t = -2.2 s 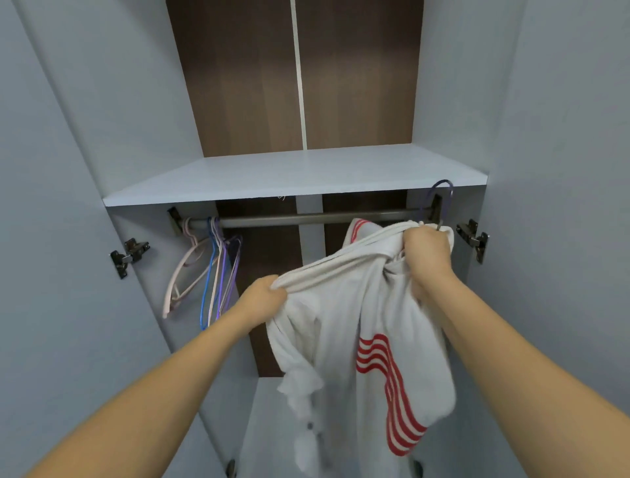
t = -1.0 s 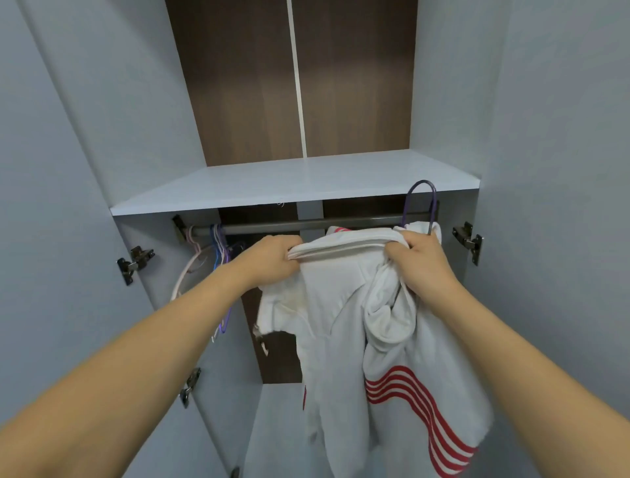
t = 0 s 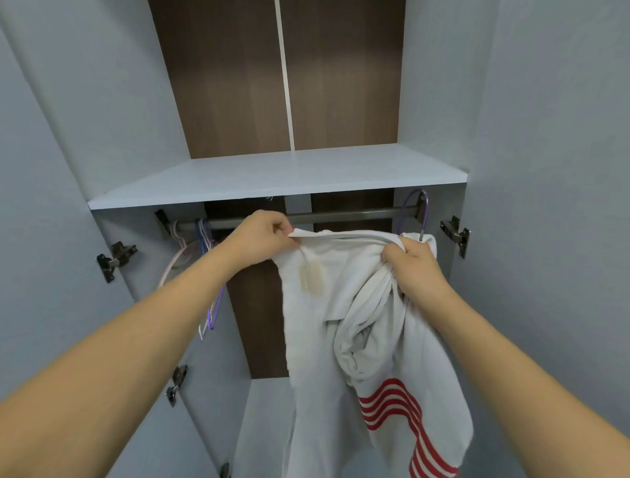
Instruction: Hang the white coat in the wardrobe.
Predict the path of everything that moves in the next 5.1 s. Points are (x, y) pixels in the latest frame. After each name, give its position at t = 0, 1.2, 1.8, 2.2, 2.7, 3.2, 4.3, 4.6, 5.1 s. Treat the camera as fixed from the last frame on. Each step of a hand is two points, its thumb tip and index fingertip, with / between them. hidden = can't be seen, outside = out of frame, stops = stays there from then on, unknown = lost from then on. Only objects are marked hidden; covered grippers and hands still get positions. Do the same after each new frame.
white hooded coat with red stripes: (369, 345) (356, 340) (376, 362) (382, 372) (390, 377) (389, 377) (392, 392) (397, 395) (402, 408)
dark purple hanger: (404, 225) (398, 237) (378, 242) (378, 248) (380, 254) (376, 256) (380, 266) (380, 266) (388, 280)
left hand: (297, 240)/(289, 242) (350, 206)/(363, 213) (343, 241)/(343, 249) (350, 254)/(341, 262) (355, 255)/(347, 264) (360, 263)/(351, 272) (360, 279)/(357, 284) (337, 284)/(342, 280) (334, 292)/(345, 277)
right hand: (387, 250)/(390, 262) (362, 254)/(364, 241) (374, 265)/(362, 270) (385, 292)/(390, 285) (382, 291)/(375, 286) (372, 278)/(386, 290) (389, 292)/(364, 282) (381, 297)/(396, 304) (400, 282)/(390, 294)

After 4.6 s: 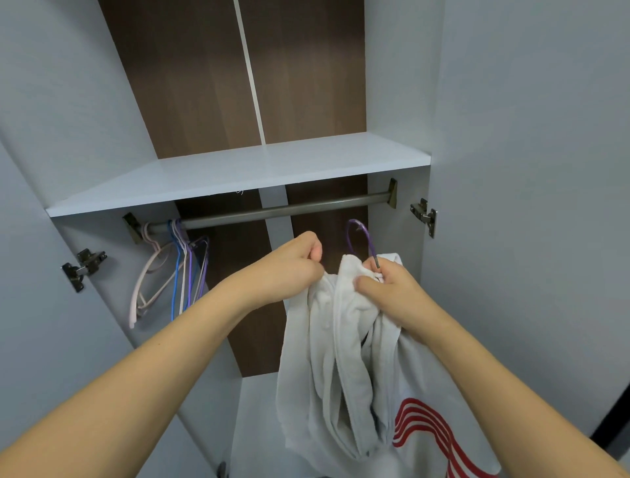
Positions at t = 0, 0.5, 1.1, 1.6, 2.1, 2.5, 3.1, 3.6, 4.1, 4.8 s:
white hooded coat with red stripes: (374, 370) (380, 382) (394, 384) (400, 383) (408, 388) (410, 392) (394, 371) (394, 371) (377, 371) (381, 350)
dark purple hanger: (351, 250) (361, 263) (354, 268) (358, 266) (362, 264) (363, 265) (355, 262) (339, 273) (352, 263) (373, 221)
left hand: (311, 271)/(315, 267) (309, 279)/(319, 264) (337, 267)/(346, 260) (346, 266)/(354, 257) (354, 267)/(363, 260) (355, 271)/(365, 262) (344, 275)/(353, 267) (325, 276)/(339, 277) (343, 293)/(352, 288) (343, 365)/(353, 367)
right hand: (355, 280)/(369, 285) (372, 264)/(364, 276) (360, 282)/(379, 298) (363, 285)/(357, 296) (368, 286)/(361, 300) (369, 287)/(361, 300) (356, 275)/(363, 293) (345, 280)/(349, 297) (354, 269)/(355, 283) (374, 227)/(370, 233)

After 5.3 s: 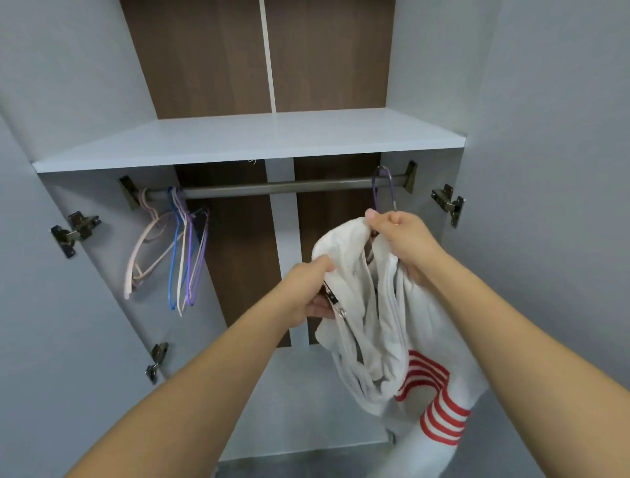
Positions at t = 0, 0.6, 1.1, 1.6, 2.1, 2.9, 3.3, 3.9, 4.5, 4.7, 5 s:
white hooded coat with red stripes: (399, 340) (359, 361) (353, 347) (374, 330) (368, 327) (372, 310) (360, 322) (355, 331) (321, 347) (304, 340) (319, 314)
dark purple hanger: (376, 204) (360, 241) (355, 239) (346, 203) (350, 196) (372, 186) (347, 192) (347, 215) (328, 252) (318, 243) (330, 226)
left hand: (333, 269)/(339, 279) (322, 249)/(337, 263) (286, 254)/(305, 265) (323, 251)/(324, 245) (330, 252)/(325, 258) (317, 287)/(310, 302) (340, 249)/(336, 267) (300, 254)/(299, 265) (284, 282)/(271, 299) (282, 267)/(273, 285) (302, 244)/(303, 252)
right hand: (366, 210)/(370, 234) (339, 282)/(367, 281) (358, 245)/(370, 268) (333, 213)/(355, 233) (337, 201)/(360, 219) (351, 200)/(369, 223) (331, 204)/(348, 224) (334, 223)/(350, 227) (328, 267)/(331, 232) (319, 249)/(329, 208) (324, 219)/(314, 214)

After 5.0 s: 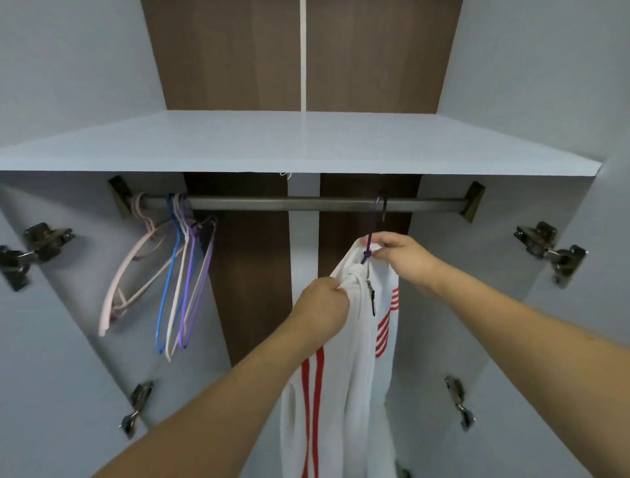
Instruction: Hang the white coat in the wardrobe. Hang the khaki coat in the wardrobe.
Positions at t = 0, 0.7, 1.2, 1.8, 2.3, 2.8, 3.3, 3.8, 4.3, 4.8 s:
white hooded coat with red stripes: (345, 360) (407, 330) (435, 350) (436, 332) (425, 336) stops
dark purple hanger: (367, 253) (421, 228) (444, 253) (448, 238) (457, 222) (448, 238) stops
left hand: (341, 286)/(340, 295) (423, 262)/(428, 266) (454, 285)/(460, 294) (459, 267)/(458, 273) (435, 255)/(429, 260) (416, 332)/(409, 304) outside/(563, 476) unknown
right hand: (370, 251)/(357, 244) (436, 213)/(426, 213) (466, 218)/(454, 218) (476, 206)/(469, 204) (481, 222)/(472, 213) (486, 358)/(489, 320) outside unknown

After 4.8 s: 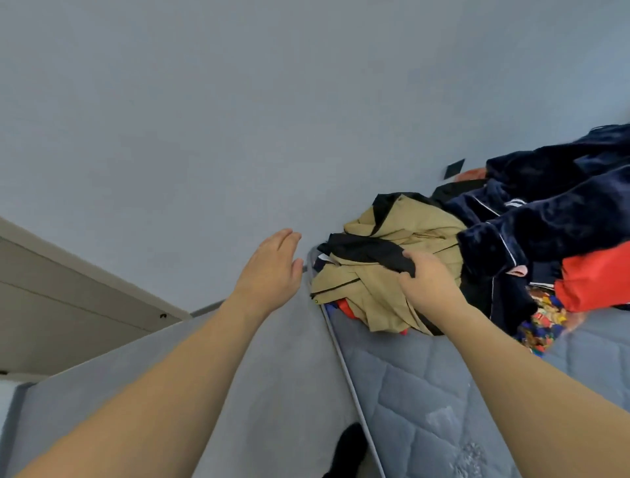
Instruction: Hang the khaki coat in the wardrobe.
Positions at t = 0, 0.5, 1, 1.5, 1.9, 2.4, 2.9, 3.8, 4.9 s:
khaki and black coat: (389, 261) (389, 261) (399, 274) (386, 281) (373, 264) (143, 317) outside hidden hidden
left hand: (298, 256)/(296, 231) (403, 243)/(400, 217) (429, 244)/(432, 232) (391, 264)/(392, 262) (360, 234)/(364, 227) outside outside unknown
right hand: (403, 274)/(401, 254) (444, 270)/(468, 255) (432, 279)/(460, 277) (440, 263)/(445, 261) (400, 244)/(400, 242) (126, 239)/(148, 211) outside unknown

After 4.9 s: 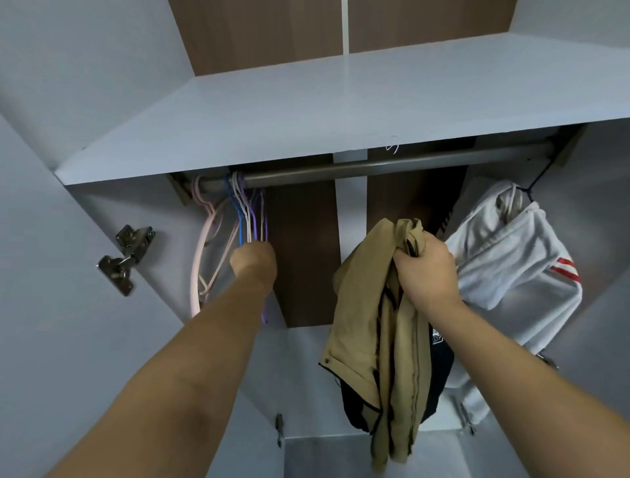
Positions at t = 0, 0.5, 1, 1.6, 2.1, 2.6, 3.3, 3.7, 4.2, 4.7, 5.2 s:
khaki and black coat: (389, 335) (398, 341) (444, 383) (491, 423) (509, 416) (510, 405) (530, 469) (537, 462) (534, 412) (518, 390) (583, 463)
light purple hanger: (258, 232) (285, 231) outside outside (492, 358) (439, 285) (544, 194) (573, 44) (574, 4) outside outside
left hand: (258, 262)/(259, 257) (282, 265)/(280, 261) outside outside (426, 376)/(425, 416) (434, 436)/(394, 418) (420, 200)/(443, 236) outside/(558, 98) (448, 364)/(359, 338) (423, 357)/(379, 346) (394, 369)/(368, 374)
right hand: (397, 242)/(399, 253) (412, 240)/(408, 242) (429, 244)/(431, 247) (457, 260)/(458, 270) (481, 245)/(448, 237) (447, 228)/(439, 212) outside/(494, 186) (568, 179)/(556, 155) (595, 117)/outside outside (623, 228)/(579, 180)

